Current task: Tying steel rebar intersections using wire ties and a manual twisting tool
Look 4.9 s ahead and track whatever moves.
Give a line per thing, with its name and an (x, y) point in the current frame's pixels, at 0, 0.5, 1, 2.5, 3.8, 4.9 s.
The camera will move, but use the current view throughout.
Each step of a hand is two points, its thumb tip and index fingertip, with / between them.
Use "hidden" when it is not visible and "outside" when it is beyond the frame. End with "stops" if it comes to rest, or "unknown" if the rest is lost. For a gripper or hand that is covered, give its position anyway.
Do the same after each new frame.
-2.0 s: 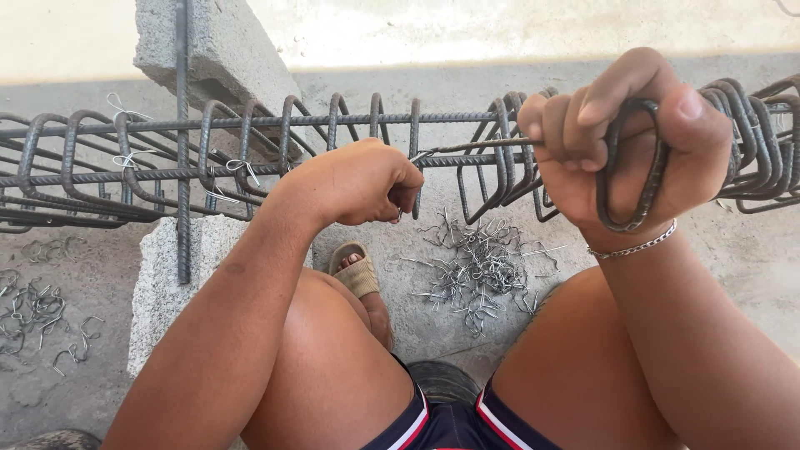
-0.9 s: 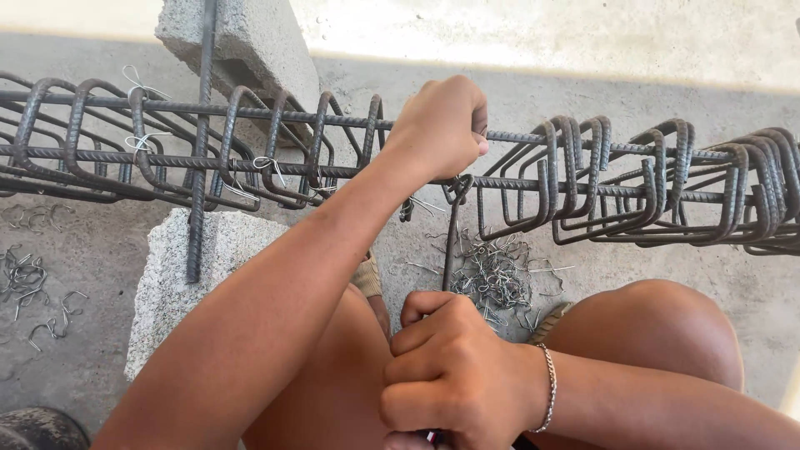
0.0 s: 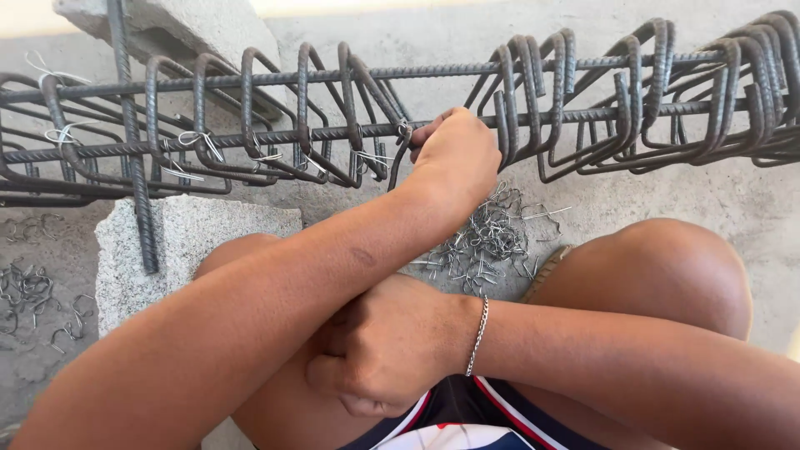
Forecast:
steel twisting hook with loop handle: (392, 181) (404, 231) (611, 128) (621, 114) (569, 166) (561, 116)
thin silver wire tie: (405, 130) (407, 149) stops
rectangular rebar stirrup: (395, 115) (403, 140) (378, 78) (397, 129) (390, 137) (390, 137)
left hand: (449, 167)/(430, 168) (385, 84)/(397, 58) (426, 126)/(387, 64) (405, 152)/(403, 61) (351, 115)/(345, 61) (463, 94)/(463, 123)
right hand: (340, 391)/(354, 374) (323, 364)/(347, 364) (567, 98)/(572, 118) (547, 83)/(557, 108) (516, 163)/(530, 136) (584, 158)/(560, 45)

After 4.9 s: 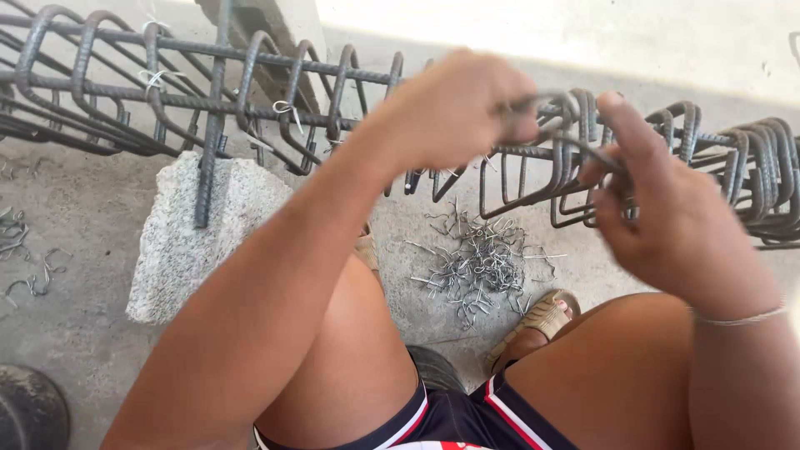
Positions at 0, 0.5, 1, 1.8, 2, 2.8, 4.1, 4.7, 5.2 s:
steel twisting hook with loop handle: (598, 155) (553, 94) (504, 144) (550, 121) (543, 125) (542, 142) (547, 139) (481, 153) (502, 151)
left hand: (527, 122)/(520, 145) (413, 43)/(436, 24) (403, 45)/(427, 33) (412, 94)/(420, 102) (414, 98)/(419, 102) (433, 115)/(469, 90) (418, 85)/(463, 40) (419, 47)/(440, 26) (409, 24)/(417, 29)
right hand: (608, 192)/(610, 100) (628, 172)/(600, 141) (569, 204)/(537, 169) (624, 181)/(602, 154) (619, 185)/(595, 156) (613, 195)/(598, 163) (581, 189)/(566, 153) (543, 220)/(528, 191) (554, 223)/(532, 170)

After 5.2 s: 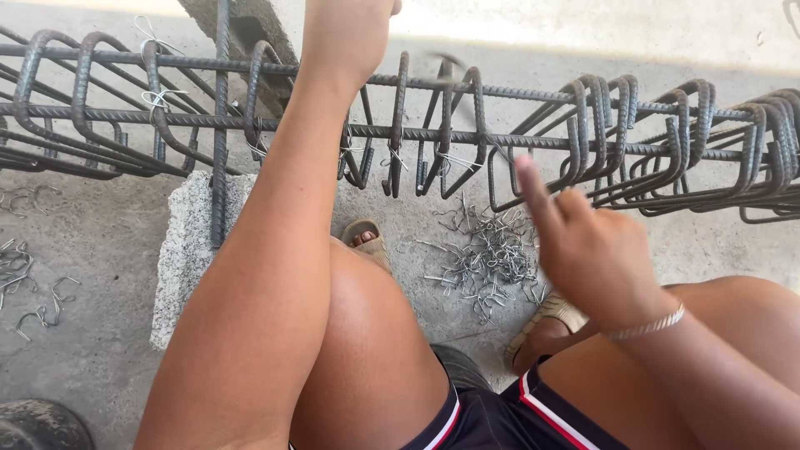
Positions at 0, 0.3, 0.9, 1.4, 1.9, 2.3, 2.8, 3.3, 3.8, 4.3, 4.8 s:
steel twisting hook with loop handle: (488, 132) (596, 63) (639, 113) (611, 140) (605, 147) (591, 149) (589, 136) (594, 135) (581, 136) (577, 140) (553, 129)
left hand: (380, 5)/(390, 10) (415, 35)/(431, 38) (402, 102)/(421, 105) (418, 89)/(431, 87) (426, 102)/(434, 79) (424, 94)/(438, 93) (442, 76)/(441, 68) (420, 166)/(439, 40) (420, 166)/(431, 49) (421, 174)/(434, 48) (382, 84)/(428, 13)
right hand: (547, 202)/(520, 150) (643, 164)/(642, 106) (663, 182)/(699, 123) (644, 206)/(669, 151) (640, 215)/(653, 162) (630, 215)/(637, 168) (638, 208)/(646, 166) (652, 199)/(657, 159) (648, 195)/(643, 157) (643, 204)/(635, 161) (627, 198)/(603, 156)

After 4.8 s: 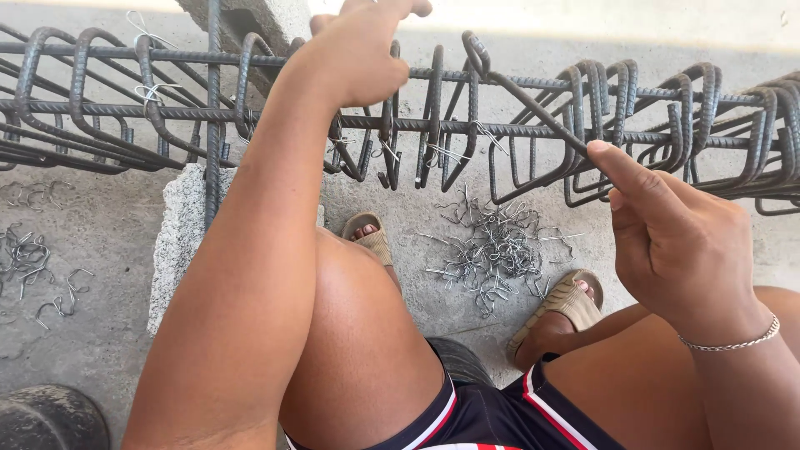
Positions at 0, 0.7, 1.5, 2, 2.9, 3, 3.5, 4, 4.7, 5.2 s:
steel twisting hook with loop handle: (548, 119) (529, 126) (558, 94) (667, 181) (566, 195) (627, 186) (593, 187) (667, 163) (642, 182) (594, 169)
left hand: (377, 76)/(422, 4) (408, 49)/(441, 9) (385, 8)/(392, 35) (447, 98)/(473, 45) (408, 59)/(419, 44) (408, 62)/(428, 33) (407, 79)/(405, 41) (389, 89)/(441, 50) (422, 96)/(441, 63) (417, 91)/(445, 60)
right hand: (625, 190)/(599, 146) (633, 160)/(578, 134) (672, 160)/(629, 118) (679, 253)/(680, 204) (569, 259)/(571, 212) (602, 251)/(622, 203) (592, 257)/(590, 205) (625, 240)/(658, 191) (592, 250)/(635, 192) (588, 241)/(596, 189)

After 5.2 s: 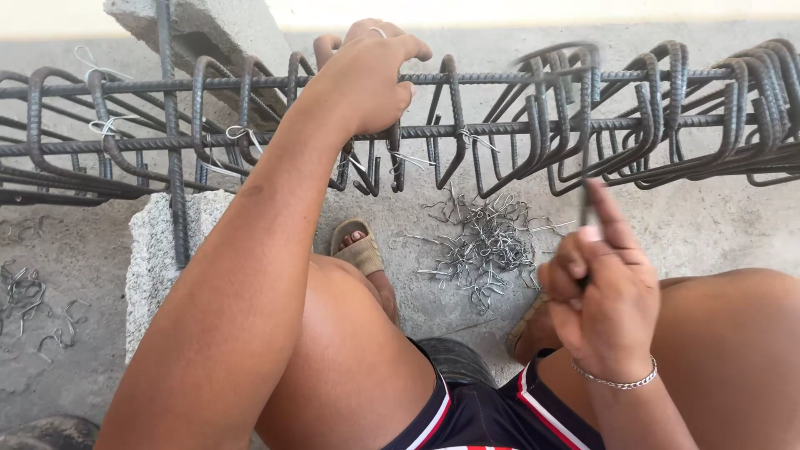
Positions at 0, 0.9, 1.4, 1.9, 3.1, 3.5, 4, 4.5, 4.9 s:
steel twisting hook with loop handle: (585, 156) (543, 173) (529, 184) (530, 195) (569, 171) (508, 193) (532, 192) (586, 160) (639, 168)
left hand: (396, 91)/(422, 56) (387, 78)/(439, 58) (396, 68)/(439, 44) (382, 64)/(428, 43) (397, 58)/(423, 46) (373, 86)/(437, 55) (380, 78)/(433, 57) (365, 39)/(388, 15) (370, 55)/(404, 16)
right hand: (586, 232)/(589, 177) (554, 247)/(550, 194) (524, 269)/(529, 201) (539, 265)/(540, 214) (541, 252)/(567, 193) (509, 272)/(512, 221) (522, 264)/(535, 212) (559, 240)/(575, 190) (586, 251)/(612, 203)

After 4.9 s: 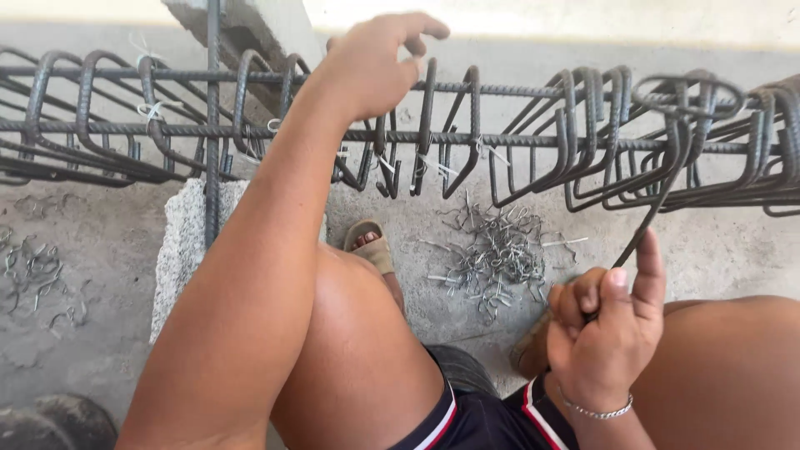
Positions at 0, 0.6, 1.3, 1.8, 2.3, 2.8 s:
steel twisting hook with loop handle: (662, 194) (565, 202) (598, 185) (615, 173) (532, 203) outside
left hand: (410, 69)/(445, 35) (406, 118)/(433, 65) (387, 109)/(442, 70) (406, 78)/(457, 50) (420, 84)/(449, 63) (426, 82)/(449, 60)
right hand: (605, 270)/(634, 225) (555, 267)/(573, 220) (567, 260)/(597, 202) (591, 242)/(611, 194) (541, 270)/(540, 225) (767, 147)/(761, 104)

